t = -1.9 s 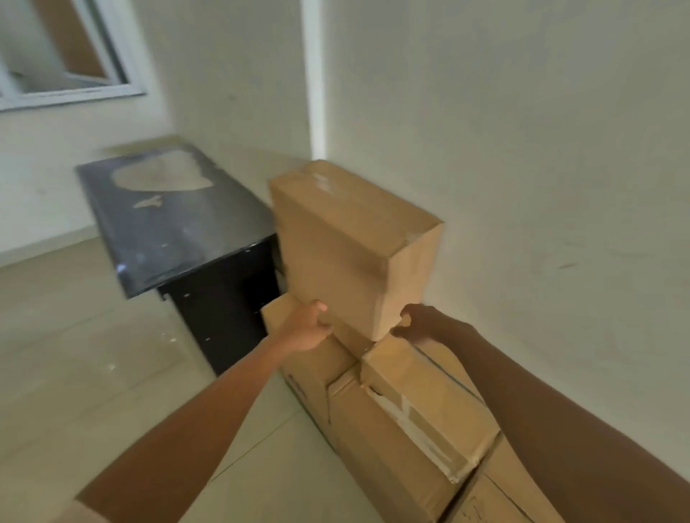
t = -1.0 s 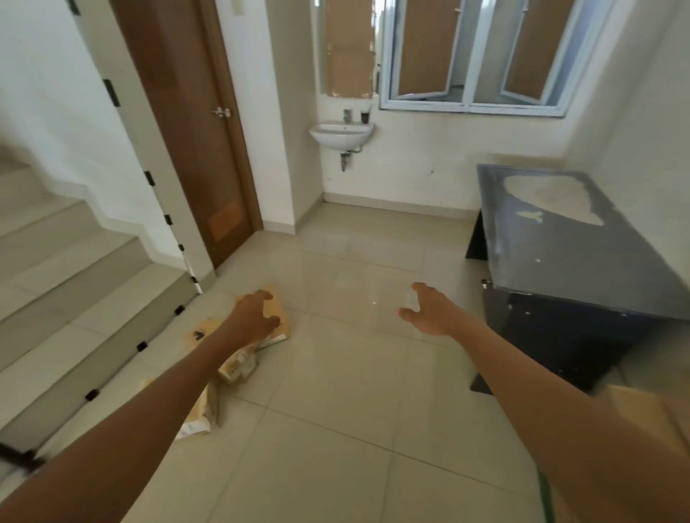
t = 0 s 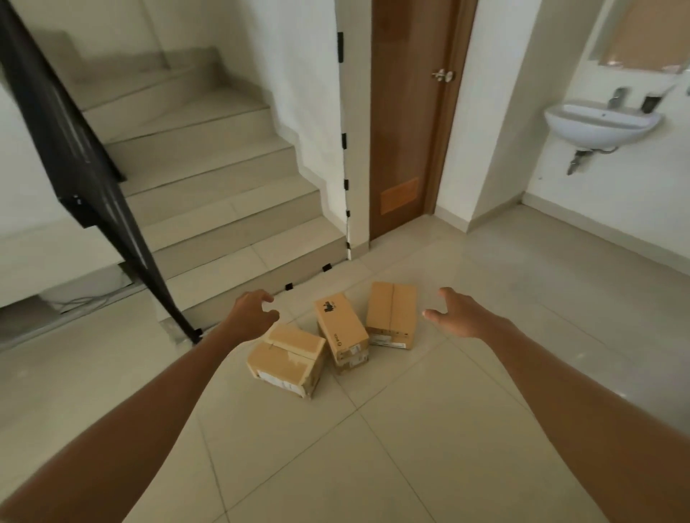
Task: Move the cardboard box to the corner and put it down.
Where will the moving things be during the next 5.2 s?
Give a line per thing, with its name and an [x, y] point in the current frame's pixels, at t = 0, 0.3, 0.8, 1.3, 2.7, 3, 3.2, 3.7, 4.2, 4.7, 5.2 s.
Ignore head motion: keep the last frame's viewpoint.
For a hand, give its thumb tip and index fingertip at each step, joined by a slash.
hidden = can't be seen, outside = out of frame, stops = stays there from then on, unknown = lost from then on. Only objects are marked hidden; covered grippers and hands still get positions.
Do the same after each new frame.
cardboard box with white shipping label: [288, 360] [288, 360] [288, 360] [288, 360] [282, 363] [272, 342] [269, 324] [266, 254] [300, 223] [387, 278] outside
left hand: [276, 312]/[270, 298] [229, 307]/[224, 297] [204, 282]/[202, 279] [231, 279]/[229, 279] unknown
right hand: [424, 310]/[441, 291] [363, 295]/[378, 276] [285, 266]/[299, 255] [280, 275]/[292, 276] [305, 347]/[313, 358] [300, 327]/[309, 341] [295, 302]/[309, 315] [293, 224]/[308, 240] [334, 190]/[354, 215] [448, 253]/[467, 295] outside

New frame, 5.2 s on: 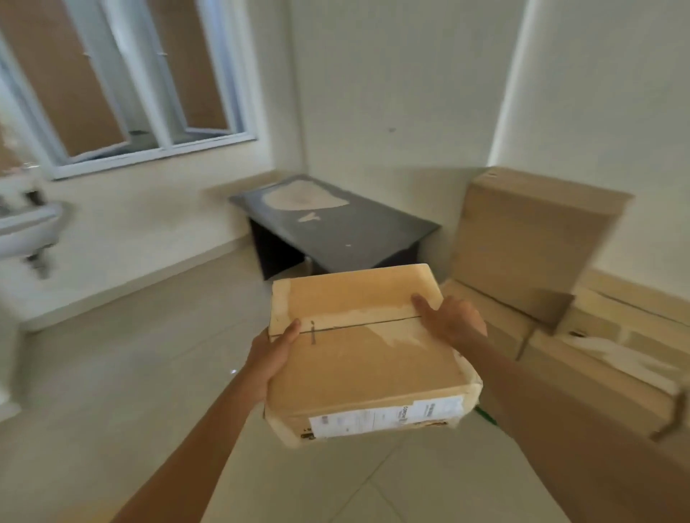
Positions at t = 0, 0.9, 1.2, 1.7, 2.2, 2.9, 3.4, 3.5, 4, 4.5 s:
cardboard box with white shipping label: [369, 352] [665, 358] outside outside [670, 288] [667, 289] [660, 289] stops
left hand: [299, 315]/[298, 323] [626, 287]/[584, 299] [659, 265]/[622, 279] [662, 230]/[619, 247] [643, 244]/[612, 245] [652, 251]/[631, 237] [641, 251]/[628, 239] [641, 252]/[628, 239] [649, 252]/[639, 241] [622, 241]/[616, 235]
right hand: [416, 292]/[442, 309] outside outside outside outside outside outside outside outside outside

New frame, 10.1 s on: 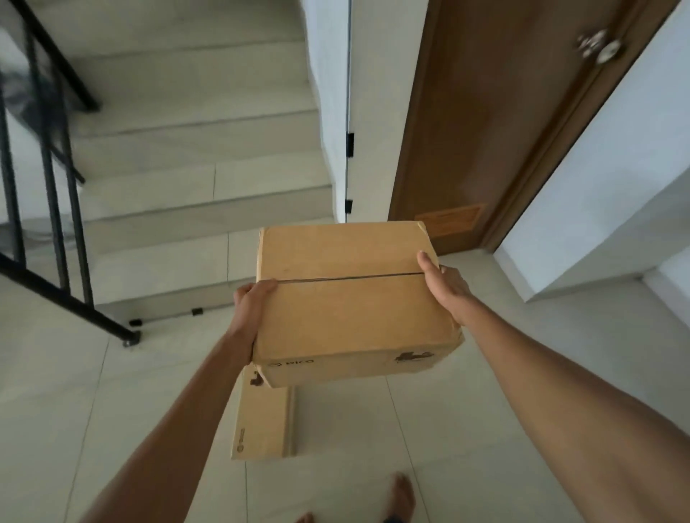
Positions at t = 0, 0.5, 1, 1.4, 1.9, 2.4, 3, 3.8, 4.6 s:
plain PICO cardboard box: [354, 302] [396, 337] [505, 496] outside outside hidden hidden hidden hidden
left hand: [279, 280]/[273, 291] [333, 281]/[328, 288] [485, 415]/[463, 412] outside unknown
right hand: [419, 249]/[431, 274] [511, 306]/[507, 328] outside outside unknown

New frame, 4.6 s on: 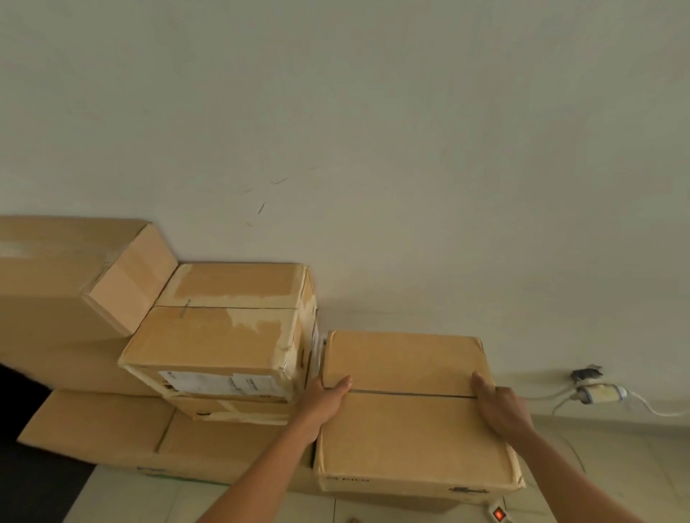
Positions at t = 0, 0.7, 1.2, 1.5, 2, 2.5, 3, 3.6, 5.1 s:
plain PICO cardboard box: [413, 414] [386, 384] [380, 382] [377, 380] [379, 378] [379, 378] hidden hidden hidden
left hand: [352, 373]/[330, 376] [341, 345]/[321, 344] [342, 346]/[332, 333] [350, 355]/[338, 337] [345, 322]/[343, 312] [224, 416]/[215, 398] unknown
right hand: [476, 373]/[488, 400] [430, 346]/[446, 358] [420, 345]/[435, 352] [415, 347]/[439, 354] [383, 313]/[394, 306] [269, 340]/[272, 323] outside unknown

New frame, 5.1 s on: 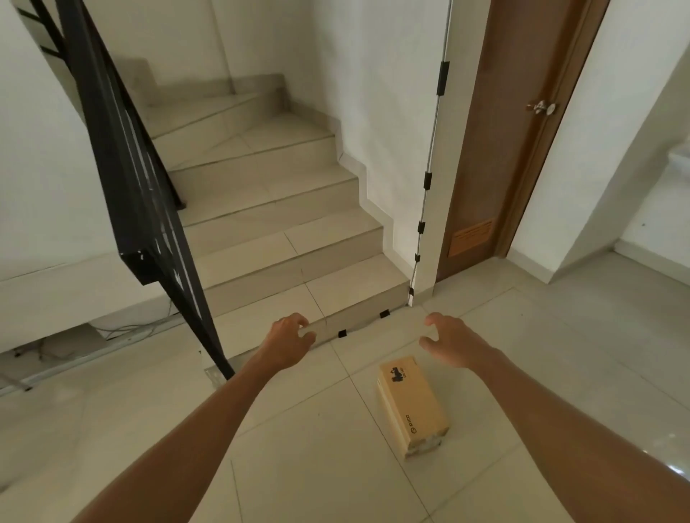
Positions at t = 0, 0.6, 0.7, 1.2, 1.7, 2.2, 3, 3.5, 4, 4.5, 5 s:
taped PICO cardboard box: [413, 405] [413, 405] [413, 405] [411, 408] [385, 455] [386, 473] [414, 424] [454, 370] [539, 382] outside hidden
left hand: [313, 331]/[306, 322] [376, 335]/[370, 332] [383, 343]/[378, 341] [403, 365]/[391, 358] [359, 389]/[348, 420] [359, 420]/[360, 430] [380, 378]/[369, 399] [418, 316]/[405, 337] [506, 303]/[482, 323] outside unknown
right hand: [421, 337]/[426, 320] [443, 348]/[448, 349] [443, 364]/[449, 366] [448, 404]/[459, 426] [427, 436]/[430, 436] [420, 439]/[420, 450] [447, 382]/[454, 408] [496, 334]/[514, 369] [642, 377]/[640, 428] outside unknown

